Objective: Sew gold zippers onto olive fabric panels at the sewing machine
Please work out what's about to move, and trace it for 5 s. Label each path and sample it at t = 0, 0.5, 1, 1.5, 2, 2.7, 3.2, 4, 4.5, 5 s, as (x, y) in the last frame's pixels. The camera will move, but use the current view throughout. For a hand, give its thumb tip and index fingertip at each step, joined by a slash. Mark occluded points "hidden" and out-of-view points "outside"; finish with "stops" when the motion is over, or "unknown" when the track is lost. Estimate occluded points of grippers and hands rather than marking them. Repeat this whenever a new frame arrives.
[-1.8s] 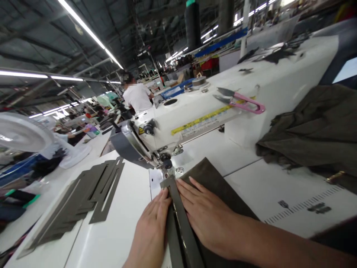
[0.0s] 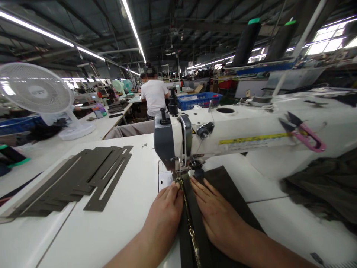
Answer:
olive fabric panel with gold zipper: (198, 220) (202, 230) (202, 217) (210, 206) (212, 209) (206, 189) (202, 179) (204, 170) (208, 168) (209, 172)
left hand: (180, 199)/(185, 192) (181, 198)/(185, 192) (180, 193)/(186, 190) (172, 214)/(185, 199) (187, 222)/(187, 214) (178, 205)/(187, 202) (172, 194)/(182, 191) (185, 210)/(187, 212) (183, 211)/(187, 213) (186, 221)/(188, 222)
right hand: (196, 209)/(180, 190) (196, 208)/(182, 189) (192, 198)/(181, 183) (199, 266)/(186, 255) (199, 262)/(187, 260) (188, 225)/(185, 231) (184, 205)/(182, 210) (191, 182)/(188, 186) (189, 177)/(190, 178) unknown

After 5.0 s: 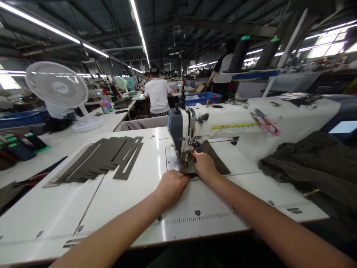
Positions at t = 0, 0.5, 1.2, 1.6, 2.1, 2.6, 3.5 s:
olive fabric panel with gold zipper: (205, 151) (202, 158) (204, 153) (203, 151) (204, 150) (205, 151) (214, 164)
left hand: (188, 183)/(189, 185) (182, 181)/(189, 176) (183, 168)/(187, 168) (181, 167)/(185, 166) (183, 161)/(183, 165) (182, 162)/(182, 166) (195, 183)/(200, 173)

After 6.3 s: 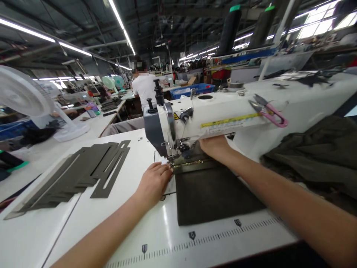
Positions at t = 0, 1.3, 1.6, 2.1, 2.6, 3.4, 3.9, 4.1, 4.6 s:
olive fabric panel with gold zipper: (208, 182) (213, 174) (214, 171) (207, 168) (209, 166) (194, 177) (186, 221) (185, 219) (185, 199)
left hand: (170, 174)/(175, 172) (173, 175)/(176, 173) (173, 173)/(175, 172) (172, 171)/(172, 174) (169, 170)/(171, 174) (165, 177)/(170, 179) (171, 186)/(180, 184) (174, 186)/(185, 182) (168, 166)/(172, 168)
right hand: (196, 139)/(196, 138) (179, 180)/(177, 167) (179, 178)/(177, 164) (180, 176)/(176, 165) (180, 167)/(175, 167) (203, 175)/(197, 165) (189, 185)/(197, 203) (192, 176)/(204, 196) (243, 184)/(227, 184)

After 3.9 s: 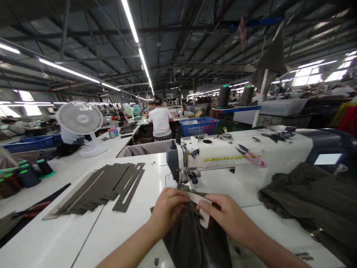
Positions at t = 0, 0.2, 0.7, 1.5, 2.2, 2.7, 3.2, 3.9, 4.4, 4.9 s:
olive fabric panel with gold zipper: (195, 231) (195, 228) (194, 214) (208, 211) (207, 224) (203, 227) (203, 232) (202, 224) (204, 202) (205, 208)
left hand: (184, 203)/(191, 202) (187, 202)/(195, 201) (182, 187)/(185, 189) (180, 211)/(187, 216) (182, 215)/(189, 207) (179, 212)/(185, 201) (180, 209)/(189, 203) (179, 206)/(188, 197) (183, 225)/(192, 217) (186, 224)/(191, 221)
right hand: (198, 201)/(204, 217) (200, 194)/(208, 211) (236, 205)/(226, 205) (201, 187)/(201, 185) (209, 183)/(214, 186) (196, 192)/(194, 190) (188, 203)/(183, 193) (190, 198)/(183, 191) (196, 230)/(189, 220) (195, 244)/(189, 234)

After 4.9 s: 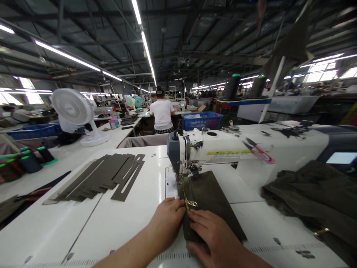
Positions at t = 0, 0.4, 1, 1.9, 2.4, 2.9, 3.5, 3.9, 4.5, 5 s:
olive fabric panel with gold zipper: (204, 201) (205, 193) (201, 188) (196, 193) (200, 185) (202, 181) (201, 182) (203, 178) stops
left hand: (184, 215)/(189, 213) (184, 212)/(189, 211) (179, 198)/(186, 196) (180, 192)/(186, 189) (179, 204)/(187, 198) (178, 195)/(188, 192) (180, 196)/(182, 196) (181, 188)/(183, 190) (179, 186)/(183, 188) (178, 186)/(182, 186)
right hand: (192, 235)/(186, 226) (191, 203)/(183, 193) (188, 187)/(182, 183) (186, 177)/(188, 179) (191, 215)/(185, 196) (190, 199)/(182, 188) (193, 199)/(185, 194) (189, 193)/(184, 189) (189, 186)/(183, 186) (189, 184)/(183, 185)

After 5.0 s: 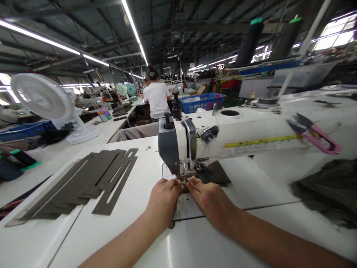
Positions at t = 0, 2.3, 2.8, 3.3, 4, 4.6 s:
olive fabric panel with gold zipper: (211, 173) (220, 193) (230, 194) (228, 208) (232, 199) (228, 194)
left hand: (179, 190)/(184, 190) (234, 256)/(242, 241) (238, 249)/(246, 225) (177, 202)/(181, 195) (180, 195)/(186, 194) (179, 189)/(184, 193)

